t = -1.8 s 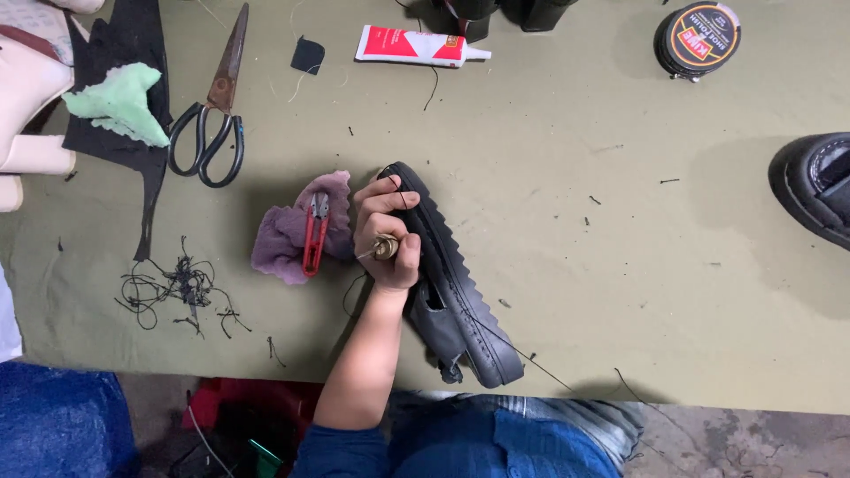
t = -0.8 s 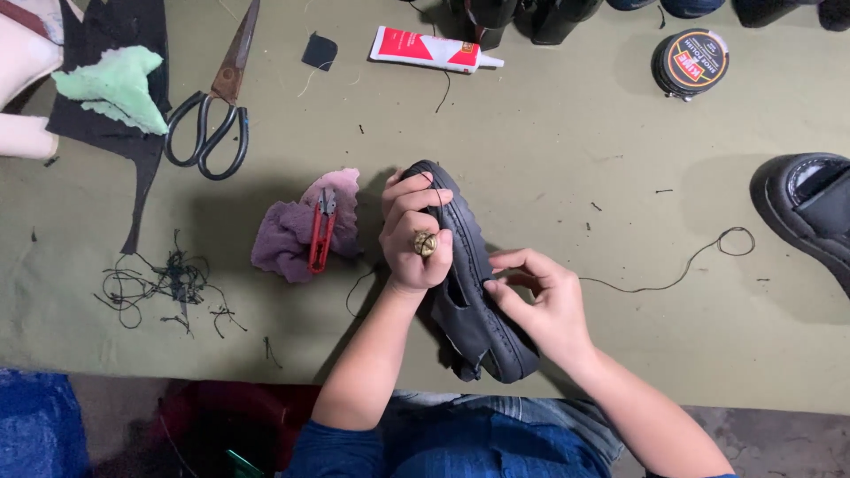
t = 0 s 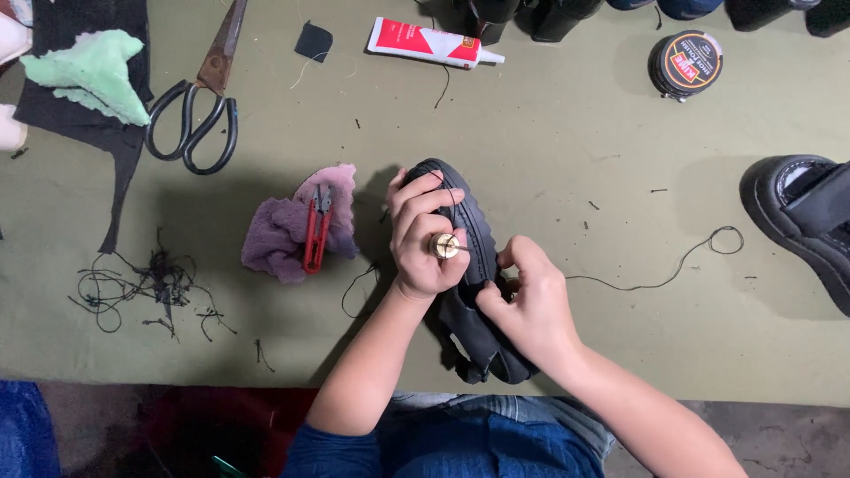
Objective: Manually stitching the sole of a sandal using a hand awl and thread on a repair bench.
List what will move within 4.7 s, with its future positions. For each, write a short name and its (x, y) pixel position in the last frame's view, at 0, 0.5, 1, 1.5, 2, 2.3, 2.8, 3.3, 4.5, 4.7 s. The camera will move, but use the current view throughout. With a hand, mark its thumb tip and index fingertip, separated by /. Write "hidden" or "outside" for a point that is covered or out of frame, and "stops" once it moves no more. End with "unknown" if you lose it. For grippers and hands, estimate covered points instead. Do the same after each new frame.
black cross-strap sandal: (471, 276) (481, 277) (481, 276) (479, 276) (479, 281) (474, 274) (483, 284) (486, 283) (493, 281) (494, 282)
long black stitching thread: (637, 288) (637, 288) (637, 288) (637, 288) (637, 288) (637, 288) (637, 288) (612, 247) (611, 308) (611, 309)
right hand: (495, 283)/(504, 265) (508, 277)/(504, 263) (497, 288)/(507, 271) (499, 286)/(506, 272) (468, 224)/(475, 164) (482, 277)/(491, 213) (521, 337)/(509, 292) (571, 294)/(556, 313) (578, 400)/(560, 409) (577, 404)/(559, 414)

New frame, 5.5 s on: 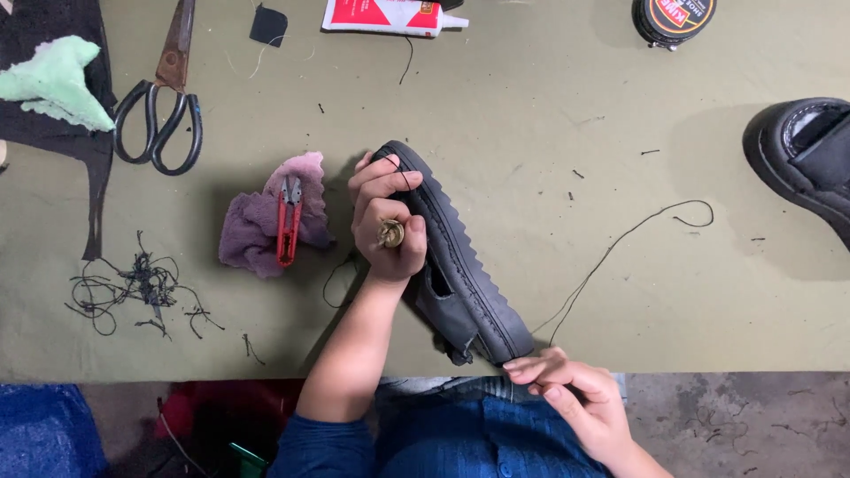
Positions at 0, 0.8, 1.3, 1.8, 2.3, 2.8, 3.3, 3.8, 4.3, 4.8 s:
right hand: (548, 386)/(530, 395) (537, 406)/(527, 407) (528, 399)/(524, 401) (521, 391)/(519, 395) (510, 379)/(508, 382) stops

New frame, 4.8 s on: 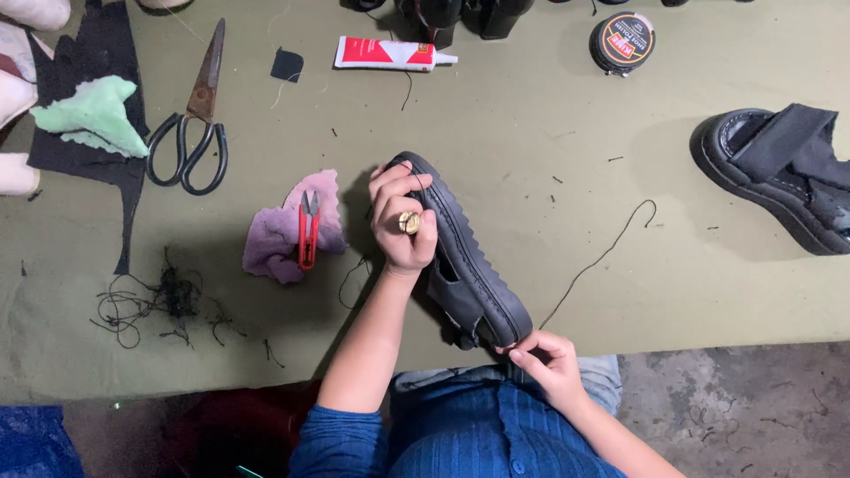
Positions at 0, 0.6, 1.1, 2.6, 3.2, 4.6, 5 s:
black cross-strap sandal: (461, 256) (461, 259) (459, 257) (501, 216) (499, 209) stops
hand awl with brass-ended handle: (409, 222) (412, 219) (406, 225) (389, 261) (350, 197) (495, 267) (495, 263)
long black stitching thread: (583, 271) (582, 272) (582, 271) (663, 291) stops
left hand: (427, 213)/(421, 214) (429, 212)/(423, 215) (421, 213)/(418, 215) (399, 273)/(392, 266) (364, 215)/(358, 184) (501, 282)/(479, 279) (503, 273)/(479, 280)
right hand: (511, 351)/(512, 362) (513, 351)/(516, 362) (513, 354)/(516, 361) (529, 271)/(542, 228) (533, 266)/(541, 226) (540, 266)/(556, 234) (535, 269)/(561, 222)

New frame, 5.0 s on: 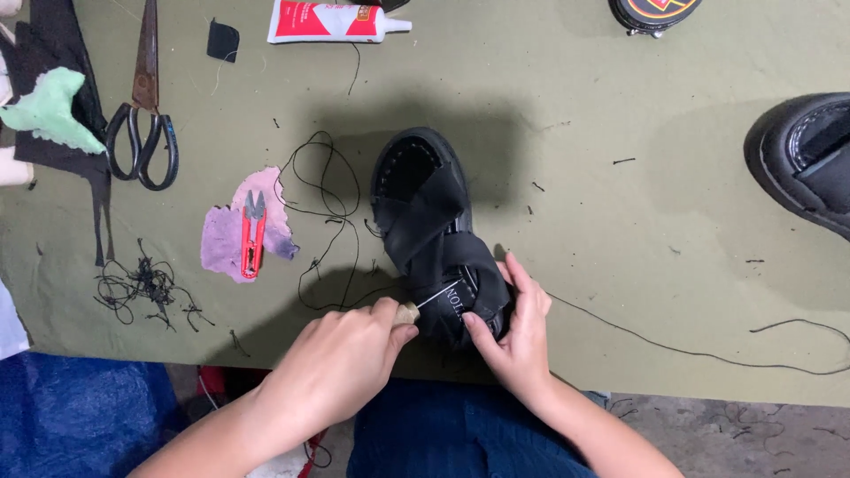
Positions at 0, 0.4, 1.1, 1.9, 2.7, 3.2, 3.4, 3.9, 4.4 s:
hand awl with brass-ended handle: (409, 312) (410, 315) (409, 311) (407, 307) (407, 309) (422, 302) stops
left hand: (410, 330)/(392, 329) (409, 328)/(384, 336) (408, 322)/(383, 339) (405, 305)/(378, 330) (407, 311)/(382, 332) (423, 305)/(398, 324) (430, 305)/(409, 316) stops
right hand: (468, 315)/(512, 258) (498, 304)/(537, 251) (461, 338)/(493, 288) (460, 342)/(483, 293) (475, 328)/(491, 289) (470, 341)/(484, 301) (479, 336)/(490, 297) (479, 326)/(486, 295) (477, 319)/(480, 293)

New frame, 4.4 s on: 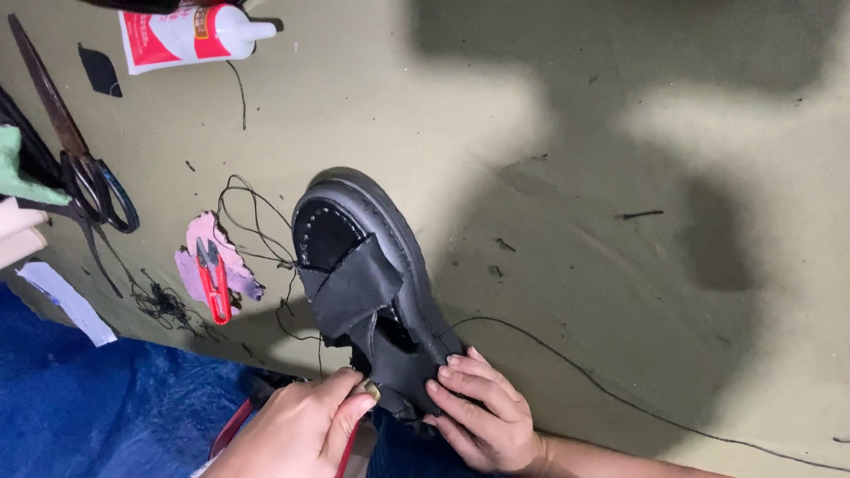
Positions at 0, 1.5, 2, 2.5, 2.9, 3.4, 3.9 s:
black cross-strap sandal: (371, 295) (370, 293) (370, 291) (369, 295) (392, 329) (366, 358) (357, 367)
hand awl with brass-ended handle: (368, 390) (376, 385) (384, 378) (385, 371) (383, 374) (359, 397) (355, 407)
long black stitching thread: (611, 393) (611, 393) (611, 393) (611, 393) (611, 393) (539, 386) (491, 385)
left hand: (371, 397)/(345, 414) (378, 387)/(353, 403) (389, 384)/(361, 399) (391, 375)/(360, 391) (383, 390)/(384, 387) (356, 405)/(358, 404) (352, 412)/(345, 412)
right hand: (429, 416)/(432, 388) (431, 416)/(431, 387) (433, 414)/(432, 387) (457, 433)/(445, 401) (479, 415)/(471, 355) (501, 449)/(499, 457) (426, 447)/(425, 433)

